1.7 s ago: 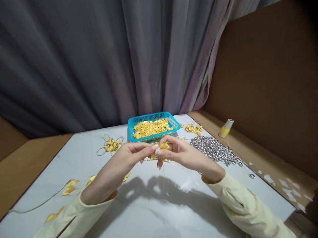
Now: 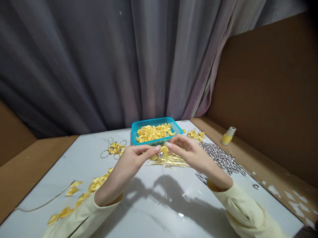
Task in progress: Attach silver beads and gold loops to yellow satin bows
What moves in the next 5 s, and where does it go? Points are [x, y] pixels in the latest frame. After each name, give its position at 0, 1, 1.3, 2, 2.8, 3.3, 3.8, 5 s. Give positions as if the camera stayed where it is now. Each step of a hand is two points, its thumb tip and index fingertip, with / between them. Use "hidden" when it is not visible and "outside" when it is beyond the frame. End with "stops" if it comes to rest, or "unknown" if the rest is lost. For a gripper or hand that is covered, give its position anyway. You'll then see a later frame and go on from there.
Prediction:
yellow satin bow with silver bead: [161, 152] [163, 153] [164, 158] [162, 164] [163, 161] [162, 166] [159, 165] [166, 163]
left hand: [158, 149]/[159, 158] [161, 152]/[160, 158] [164, 161]/[161, 167] [161, 158]/[158, 170] [156, 166]/[159, 174] [156, 162]/[153, 186] [154, 166]/[153, 179] [166, 167]/[160, 178]
right hand: [167, 146]/[170, 150] [160, 160]/[167, 172] [165, 169]/[176, 176] [162, 171]/[168, 178] [165, 170]/[172, 176] [168, 167]/[171, 177] [166, 176]/[165, 168] [164, 172]/[171, 175]

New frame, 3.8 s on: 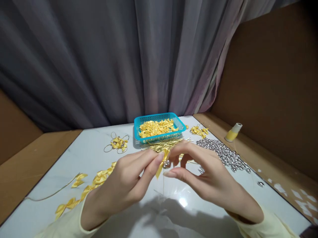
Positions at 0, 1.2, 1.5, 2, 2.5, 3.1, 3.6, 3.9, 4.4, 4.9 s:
yellow satin bow with silver bead: [163, 161] [170, 158] [169, 160] [170, 159] [163, 150] [162, 157] [162, 160] [160, 158] [162, 156] [164, 157]
left hand: [157, 161]/[156, 175] [170, 162]/[163, 174] [171, 169]/[163, 171] [169, 166]/[168, 169] [170, 157]/[163, 160] [166, 160]/[163, 169] [165, 163]/[163, 172] [165, 162]/[164, 169] [163, 159]/[162, 168] [165, 161]/[160, 168]
right hand: [170, 172]/[169, 165] [168, 168]/[175, 171] [169, 166]/[175, 173] [170, 164]/[175, 172] [161, 150]/[168, 156] [160, 156]/[163, 165] [161, 158]/[168, 167] [161, 156]/[167, 166] [165, 159]/[172, 165] [167, 161]/[176, 164]

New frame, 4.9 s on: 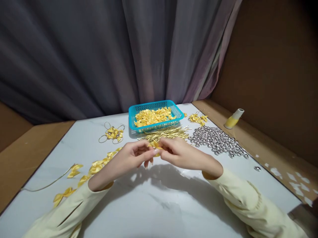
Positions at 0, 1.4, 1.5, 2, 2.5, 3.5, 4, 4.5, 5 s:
yellow satin bow with silver bead: [156, 147] [154, 148] [155, 149] [156, 154] [155, 159] [154, 148] [147, 144] [146, 146] [149, 144]
left hand: [157, 152]/[152, 159] [155, 152]/[154, 156] [156, 153]/[156, 155] [157, 157]/[157, 160] [160, 162]/[158, 161] [154, 148]/[153, 153] [147, 141]/[144, 151] [145, 144]/[143, 154] [146, 143]/[146, 150]
right hand: [160, 152]/[169, 155] [156, 150]/[164, 160] [155, 149]/[164, 159] [156, 149]/[159, 164] [153, 155]/[162, 163] [150, 169]/[148, 169] [154, 160]/[159, 168] [155, 159]/[164, 167] [156, 164]/[154, 151]

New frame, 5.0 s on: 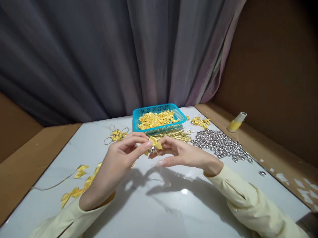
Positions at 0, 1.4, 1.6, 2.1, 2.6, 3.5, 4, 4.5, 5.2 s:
yellow satin bow with silver bead: [154, 145] [156, 153] [157, 153] [156, 147] [157, 146] [174, 174] [177, 173] [177, 165] [167, 165]
left hand: [151, 144]/[151, 150] [155, 150]/[155, 160] [156, 151]/[156, 162] [154, 145]/[155, 151] [156, 143]/[160, 155] [173, 180]/[180, 169] [180, 179]/[181, 175] [176, 164]/[178, 163] [160, 170]/[168, 162]
right hand: [161, 164]/[159, 151] [154, 167]/[160, 165] [154, 165]/[162, 167] [155, 158]/[161, 157] [159, 156]/[164, 158] [170, 149]/[168, 144] [174, 145]/[172, 142] [179, 146]/[178, 143] [171, 166]/[170, 165]

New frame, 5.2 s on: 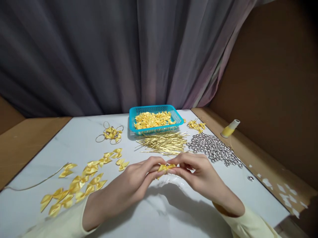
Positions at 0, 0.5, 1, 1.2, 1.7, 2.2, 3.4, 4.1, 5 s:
yellow satin bow with silver bead: [166, 168] [168, 180] [166, 171] [165, 161] [163, 156] [165, 157] [170, 172] [165, 164] [163, 165]
left hand: [159, 173]/[167, 165] [162, 183]/[179, 174] [157, 179]/[173, 165] [159, 167]/[168, 163] [161, 159]/[159, 172] [164, 163]/[164, 170] [161, 177]/[173, 166] [158, 168]/[166, 169] [163, 159]/[161, 175]
right hand: [170, 170]/[169, 169] [182, 181]/[174, 188] [168, 191]/[169, 175] [161, 188]/[161, 187] [163, 174]/[166, 180] [164, 173]/[172, 169] [169, 172]/[166, 177] [166, 174]/[160, 187] [164, 169]/[167, 172]

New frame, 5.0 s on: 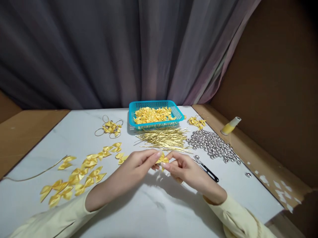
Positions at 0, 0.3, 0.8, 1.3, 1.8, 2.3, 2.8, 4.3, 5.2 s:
yellow satin bow with silver bead: [162, 159] [163, 158] [162, 160] [163, 159] [158, 154] [154, 153] [155, 151] [154, 172] [155, 178]
left hand: [162, 153]/[159, 169] [164, 156]/[166, 160] [164, 159]/[163, 163] [164, 158]/[165, 163] [158, 152]/[157, 157] [154, 151]/[155, 154] [155, 150]/[155, 153] [154, 165]/[155, 171] [155, 176]/[155, 178]
right hand: [163, 164]/[165, 167] [164, 164]/[168, 164] [166, 161]/[170, 169] [166, 160]/[169, 167] [158, 166]/[159, 176] [180, 160]/[178, 164] [182, 140]/[188, 148] [161, 151]/[156, 148] [163, 158]/[170, 142]

